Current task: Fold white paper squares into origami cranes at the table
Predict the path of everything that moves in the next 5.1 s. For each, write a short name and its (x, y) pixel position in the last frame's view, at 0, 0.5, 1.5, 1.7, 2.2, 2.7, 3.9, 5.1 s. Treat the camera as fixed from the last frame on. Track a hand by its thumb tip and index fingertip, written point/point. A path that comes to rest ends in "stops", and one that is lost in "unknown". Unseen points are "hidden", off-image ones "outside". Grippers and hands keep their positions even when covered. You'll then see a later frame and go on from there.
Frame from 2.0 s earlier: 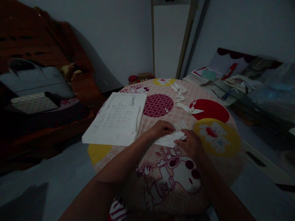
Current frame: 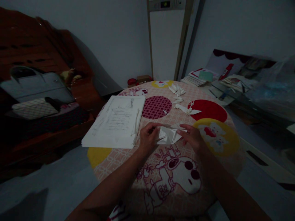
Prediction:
left hand: (159, 128)/(161, 126) (160, 130)/(158, 128) (159, 132)/(159, 131) (159, 131)/(160, 129) (157, 127)/(159, 133) (162, 134)/(162, 133) (160, 130)/(159, 135) (165, 136)/(164, 140)
right hand: (177, 131)/(179, 126) (176, 128)/(175, 120) (169, 134)/(168, 134) (168, 133)/(166, 132) (172, 132)/(170, 131) (170, 133)/(170, 134) unknown

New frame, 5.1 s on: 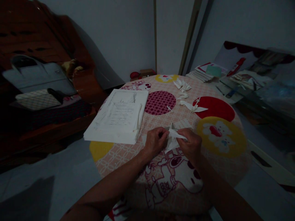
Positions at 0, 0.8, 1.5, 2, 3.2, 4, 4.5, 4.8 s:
folded white origami paper: (173, 138) (173, 136) (171, 135) (168, 136) (172, 138) (172, 145) (175, 145) (178, 142)
left hand: (169, 133)/(167, 137) (172, 131)/(174, 129) (169, 133)/(171, 133) (169, 138)/(169, 137) (169, 134)/(167, 141) (168, 137)/(165, 143) (169, 137)/(164, 143) (167, 132)/(169, 137)
right hand: (179, 135)/(176, 135) (180, 132)/(176, 133) (178, 134)/(173, 131) (171, 133)/(171, 132) (176, 137)/(173, 136) (173, 134)/(174, 135) (174, 133)/(172, 136) (179, 132)/(178, 134)

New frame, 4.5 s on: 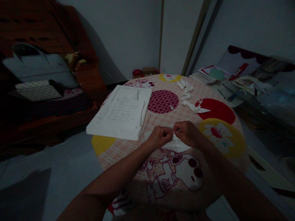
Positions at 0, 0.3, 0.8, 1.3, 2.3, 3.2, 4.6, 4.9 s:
left hand: (172, 135)/(167, 140) (171, 130)/(171, 135) (175, 134)/(172, 137) (171, 135)/(170, 136) (170, 139)/(176, 140) (173, 144)/(176, 141) (169, 139)/(179, 143) (173, 139)/(177, 144)
right hand: (177, 132)/(175, 134) (182, 130)/(180, 133) (181, 131)/(180, 133) (182, 130)/(181, 132) (179, 123)/(177, 129) (184, 136)/(182, 133) (178, 144)/(178, 145) (177, 144)/(177, 145)

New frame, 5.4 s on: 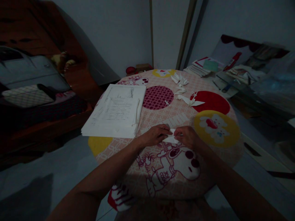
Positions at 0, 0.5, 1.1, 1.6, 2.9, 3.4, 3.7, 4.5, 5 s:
folded white origami paper: (171, 137) (171, 136) (178, 135) stops
right hand: (176, 137)/(174, 138) (176, 137)/(175, 137) (189, 128)/(188, 128) (186, 128)/(185, 129) (186, 133)/(185, 135) (184, 126)/(182, 127) (182, 128)/(181, 129) (179, 129)/(180, 128) (179, 131)/(180, 130)

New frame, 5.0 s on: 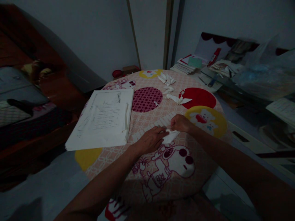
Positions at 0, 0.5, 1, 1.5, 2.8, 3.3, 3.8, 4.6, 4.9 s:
folded white origami paper: (170, 136) (170, 135) (168, 137) (169, 135) (169, 135) (167, 133) (159, 123) (160, 116) (159, 116)
left hand: (163, 140)/(169, 134) (163, 141)/(169, 134) (163, 140)/(169, 134) (161, 142)/(169, 140) (158, 147)/(170, 147) (163, 136)/(160, 120) (161, 125)/(158, 114) (154, 118)/(151, 114) (153, 118)/(152, 118)
right hand: (172, 130)/(172, 129) (181, 128)/(182, 129) (172, 137)/(172, 137) (176, 135)/(176, 135) (176, 131)/(179, 131) (173, 131)/(174, 130) (163, 118)/(164, 118) (158, 118)/(160, 123) (157, 118)/(159, 124)

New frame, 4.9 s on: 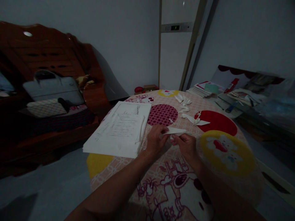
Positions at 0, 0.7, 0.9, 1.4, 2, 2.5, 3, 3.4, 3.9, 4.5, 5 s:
folded white origami paper: (174, 132) (168, 130) (169, 130) (170, 133) (172, 135) (170, 138) stops
left hand: (168, 133)/(167, 133) (171, 133)/(166, 132) (171, 133)/(167, 132) (173, 135)/(170, 132) (175, 135)/(174, 134) (174, 135)/(173, 134) (175, 138)/(172, 134) (175, 138)/(173, 136) stops
right hand: (172, 134)/(173, 141) (173, 137)/(170, 132) (172, 137)/(170, 133) (173, 137)/(170, 131) (172, 137)/(172, 133) (176, 135)/(176, 136) (174, 135)/(175, 138) (175, 135)/(176, 139) (174, 135)/(176, 139) (174, 135)/(176, 138) (175, 134)/(176, 136)

